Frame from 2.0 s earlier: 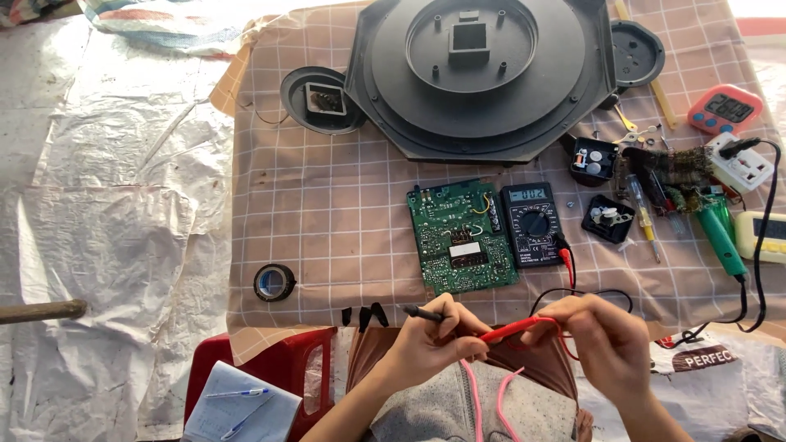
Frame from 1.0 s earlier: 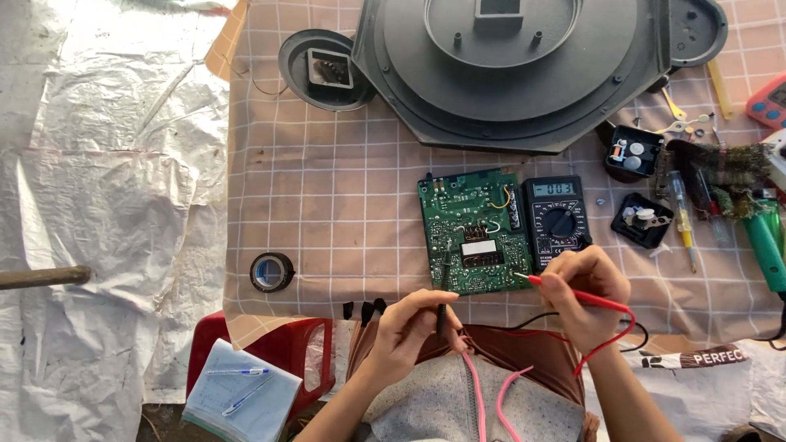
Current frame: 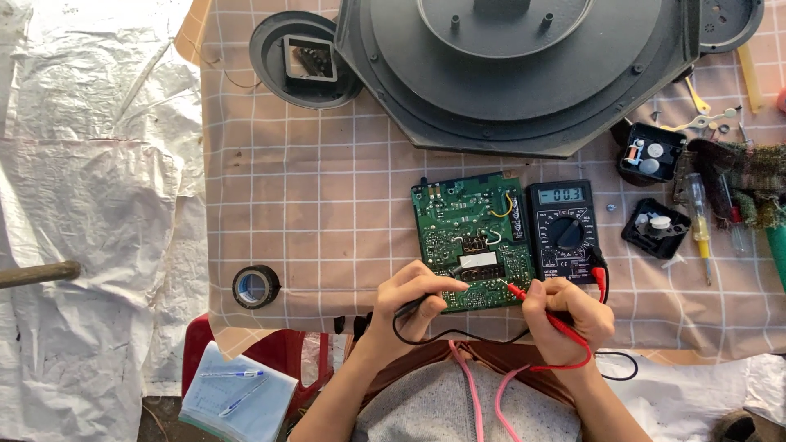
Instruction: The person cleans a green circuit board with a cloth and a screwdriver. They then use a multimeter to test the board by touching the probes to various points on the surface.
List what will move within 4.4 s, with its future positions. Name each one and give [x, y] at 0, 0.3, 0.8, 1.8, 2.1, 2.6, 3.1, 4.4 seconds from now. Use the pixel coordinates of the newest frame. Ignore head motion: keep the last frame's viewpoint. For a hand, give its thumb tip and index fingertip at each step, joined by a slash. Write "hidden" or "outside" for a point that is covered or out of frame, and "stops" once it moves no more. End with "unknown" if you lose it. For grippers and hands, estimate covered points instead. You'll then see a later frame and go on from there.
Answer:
black multimeter probe: [421, 301] [434, 302] [438, 294] [439, 296] stops
left hand: [438, 303]/[462, 286] [464, 323]/[472, 291] [469, 295]/[463, 288] stops

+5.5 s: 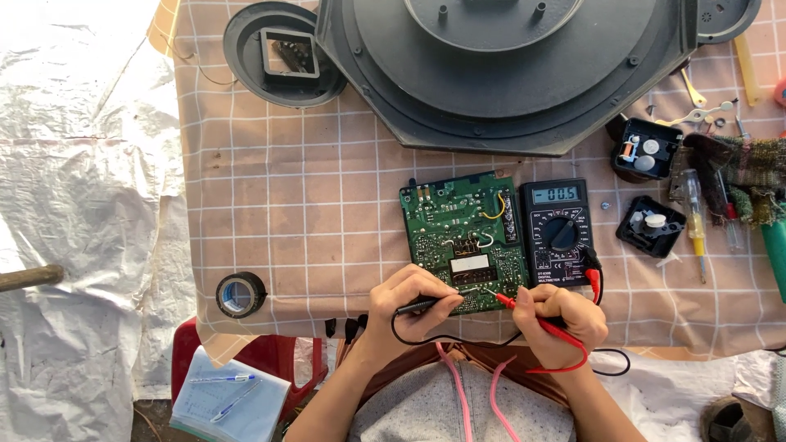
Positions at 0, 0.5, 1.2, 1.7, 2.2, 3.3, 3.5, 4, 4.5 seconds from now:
black multimeter probe: [425, 303] [425, 304] [426, 307] [427, 309] [427, 309] [416, 306] [404, 314] [409, 311] [409, 306]
red multimeter probe: [536, 318] [531, 316] [529, 315] [530, 318] [529, 318] [536, 322] [539, 328] [527, 327] [518, 317]
left hand: [458, 298]/[451, 297] [458, 297]/[448, 299] [458, 298]/[451, 302] [459, 299]/[450, 306] [459, 301]/[450, 305] [450, 298]/[441, 300] [437, 301]/[430, 302] [440, 301]/[431, 308] [442, 295]/[433, 298]
right hand: [522, 288]/[545, 325] [512, 290]/[537, 323] [512, 288]/[531, 320] [511, 290]/[533, 323] [513, 291]/[536, 324] [525, 292]/[550, 328] [529, 300]/[554, 332] [515, 298]/[543, 331] [493, 299]/[510, 324]

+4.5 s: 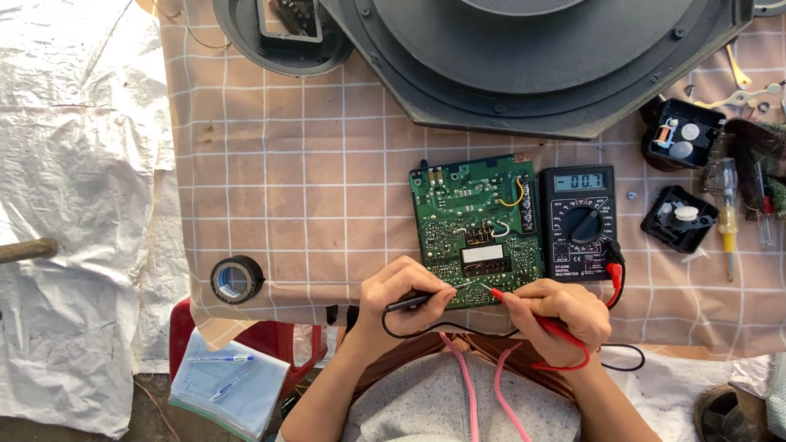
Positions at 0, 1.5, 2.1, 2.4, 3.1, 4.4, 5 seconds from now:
black multimeter probe: [416, 300] [411, 300] [411, 305] [413, 305] [408, 311] [408, 308] [393, 320]
red multimeter probe: [532, 314] [529, 312] [529, 316] [530, 318] [525, 325] [524, 319] [533, 336]
left hand: [453, 290]/[443, 293] [445, 284]/[436, 290] [447, 287]/[438, 297] [446, 288]/[436, 300] [441, 295]/[431, 308] [442, 291]/[432, 302] [436, 327]/[421, 310]
right hand: [506, 294]/[523, 321] [501, 291]/[527, 315] [504, 298]/[530, 320] [500, 298]/[527, 320] [495, 305]/[523, 329] [500, 300]/[522, 324] [529, 318]/[539, 331]

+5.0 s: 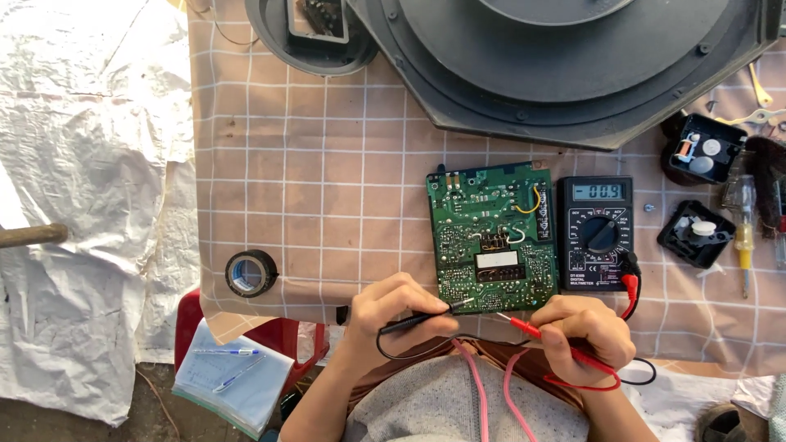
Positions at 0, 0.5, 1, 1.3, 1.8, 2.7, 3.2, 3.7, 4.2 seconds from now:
black multimeter probe: [411, 319] [400, 302] [404, 302] [404, 302] [409, 305] [409, 310] stops
red multimeter probe: [551, 343] [530, 330] [523, 325] [522, 325] [522, 328] [519, 334] stops
left hand: [454, 328]/[440, 311] [443, 299]/[435, 297] [445, 297]/[436, 296] [446, 297]/[437, 296] [445, 299]/[439, 302] [446, 302]/[437, 308] stops
right hand: [548, 324]/[557, 338] [522, 296]/[540, 335] [516, 296]/[540, 338] [514, 296]/[541, 338] [513, 297]/[542, 339] [508, 304]/[536, 343] stops

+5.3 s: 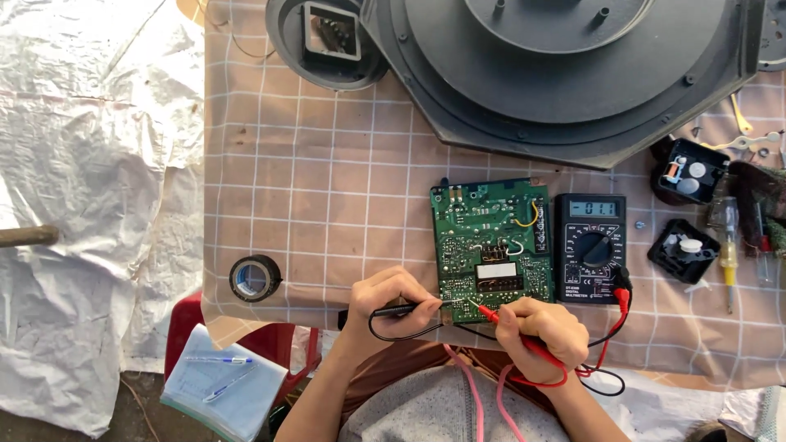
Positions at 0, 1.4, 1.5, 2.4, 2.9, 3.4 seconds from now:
black multimeter probe: [400, 308] [398, 307] [398, 307] [407, 297] stops
red multimeter probe: [516, 333] [509, 333] [509, 333] [503, 323] stops
left hand: [438, 301]/[428, 305] [434, 295]/[419, 306] [433, 295]/[419, 307] [443, 292]/[435, 289] stops
right hand: [502, 309]/[520, 340] [489, 311]/[512, 336] [490, 310]/[512, 337] [485, 301]/[513, 324] stops

